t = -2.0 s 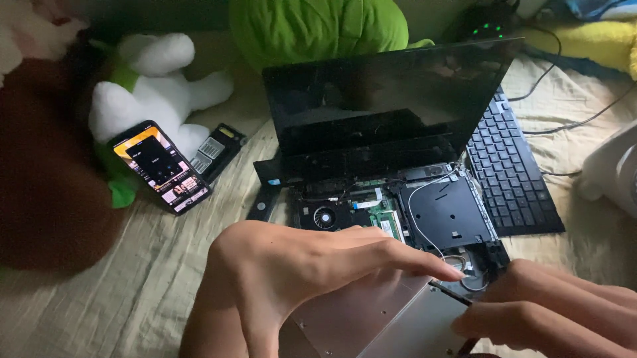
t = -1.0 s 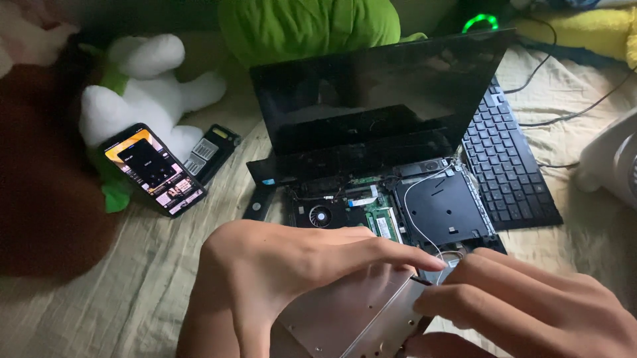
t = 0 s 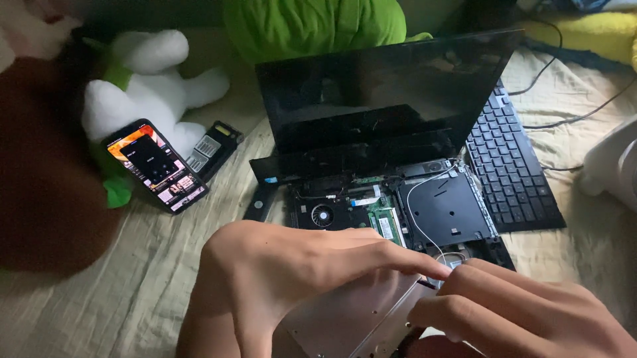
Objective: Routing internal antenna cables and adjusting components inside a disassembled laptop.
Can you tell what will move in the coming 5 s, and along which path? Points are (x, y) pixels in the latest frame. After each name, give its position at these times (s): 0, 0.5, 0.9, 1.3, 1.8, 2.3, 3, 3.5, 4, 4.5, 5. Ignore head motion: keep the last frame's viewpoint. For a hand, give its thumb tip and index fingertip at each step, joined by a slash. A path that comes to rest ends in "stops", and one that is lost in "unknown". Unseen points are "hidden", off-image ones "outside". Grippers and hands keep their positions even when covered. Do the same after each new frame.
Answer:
silver optical disc drive: (356, 318) (355, 307) (355, 285) (354, 274) (359, 270) (362, 272) (370, 270) (369, 260) (412, 246) (462, 222) (427, 191)
small silver screwdriver: hidden (459, 320) hidden hidden hidden hidden hidden (479, 215) hidden hidden hidden
left hand: outside/(440, 267) outside/(436, 252) (310, 343)/(439, 207) (319, 317)/(437, 188) (321, 314)/(440, 187) (324, 319)/(439, 188) (317, 311)/(441, 188) (312, 312)/(433, 196) (327, 310)/(439, 188) (355, 296)/(442, 173) (405, 294)/(410, 119)
right hand: (412, 341)/(399, 312) (416, 345)/(385, 313) (408, 293)/(393, 275) (403, 264)/(390, 249) (402, 265)/(386, 248) (404, 268)/(392, 251) (405, 252)/(396, 233) (410, 238)/(398, 225) (474, 193)/(461, 193) (548, 180)/(532, 174) (523, 164)/(506, 142)

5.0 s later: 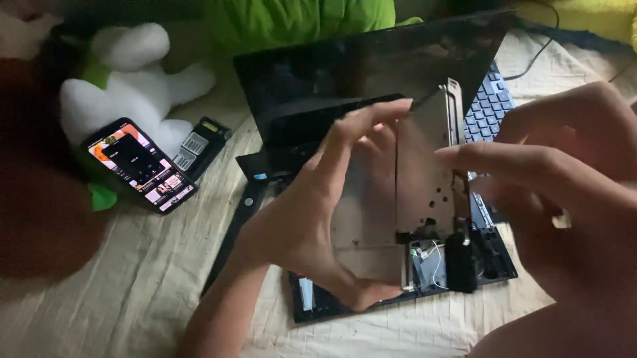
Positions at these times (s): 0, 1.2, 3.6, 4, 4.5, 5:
silver optical disc drive: (408, 189) (391, 174) (610, 297) stops
small silver screwdriver: hidden (475, 187) (602, 222) (433, 177) (397, 179) (392, 181)
left hand: (395, 295)/(395, 109) (426, 226)/(421, 126) (306, 181)/(314, 178) (295, 182)/(303, 180) (298, 187)/(308, 187) (297, 187)/(307, 186)
right hand: (518, 153)/(500, 130) (415, 174)/(424, 186) (548, 237)/(548, 228) (419, 186)/(418, 186) (389, 188)/(391, 182) (389, 190)/(385, 183)

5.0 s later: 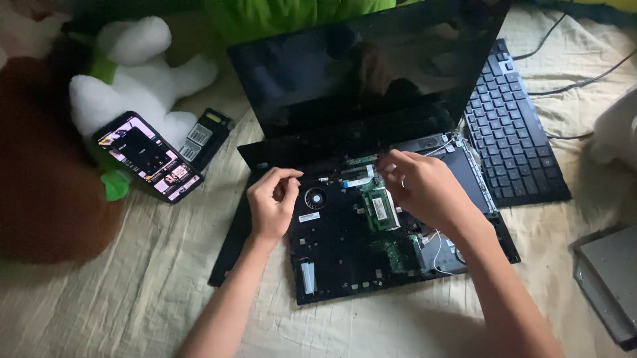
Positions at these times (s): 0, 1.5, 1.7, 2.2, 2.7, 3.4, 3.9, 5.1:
small silver screwdriver: (388, 169) (382, 170) (380, 170) (380, 169) (384, 166) (394, 178) (427, 169) (411, 182)
white antenna cable: (438, 244) (438, 244) (438, 244) (438, 244) (438, 244) (422, 214) (425, 209) (424, 217)
right hand: (384, 178)/(381, 171) (386, 180)/(382, 172) (383, 178)/(381, 168) (382, 177)/(380, 165) (381, 177)/(375, 157) (396, 180)/(391, 173) (403, 168)/(407, 159) (403, 178)/(402, 179)

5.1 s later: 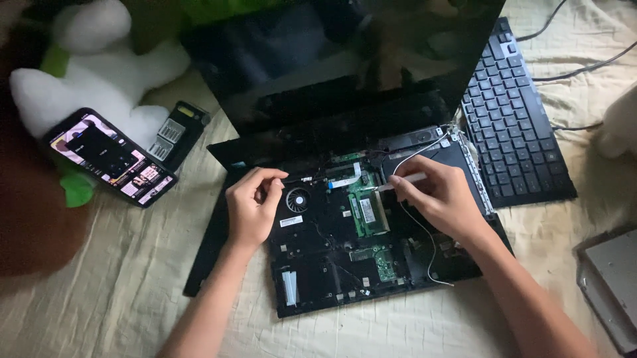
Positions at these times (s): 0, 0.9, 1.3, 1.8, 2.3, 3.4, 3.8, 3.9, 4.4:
small silver screwdriver: (400, 182) (399, 183) (399, 183) (399, 183) (400, 184) (405, 182) (404, 184) (404, 184) (372, 200)
right hand: (391, 179)/(391, 179) (391, 180)/(390, 179) (391, 180)/(391, 181) (391, 180)/(391, 180) (388, 182)/(391, 181) (392, 186)/(395, 171) (396, 187)/(395, 171) (395, 187)/(394, 172) (369, 207)/(365, 187)

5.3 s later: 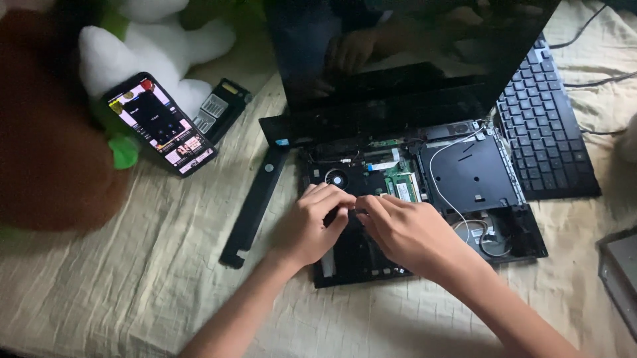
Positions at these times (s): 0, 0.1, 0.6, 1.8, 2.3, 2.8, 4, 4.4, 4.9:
small silver screwdriver: (387, 201) (384, 203) (368, 214) (360, 211) hidden hidden hidden hidden hidden
left hand: (345, 205)/(355, 211) (345, 205)/(355, 211) (345, 207)/(357, 210) (347, 204)/(356, 208) (346, 205)/(356, 208) (349, 206)/(358, 210) (346, 202)/(358, 205) (325, 192)/(344, 182) (325, 192)/(344, 181)

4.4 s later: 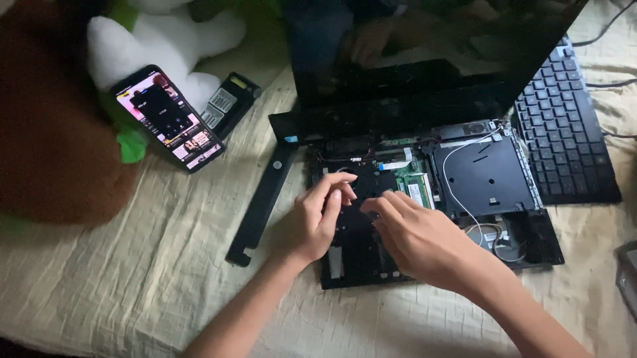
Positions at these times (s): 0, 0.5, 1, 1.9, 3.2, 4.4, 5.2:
left hand: (334, 192)/(354, 182) (334, 191)/(353, 181) (335, 191)/(353, 181) (334, 192)/(354, 181) (335, 193)/(354, 182) (319, 185)/(335, 170) (318, 186)/(335, 168)
right hand: (376, 221)/(371, 214) (380, 220)/(381, 214) (378, 220)/(378, 221) (379, 220)/(380, 223) (378, 221)/(380, 222) (348, 199)/(346, 197) (340, 198)/(340, 195)

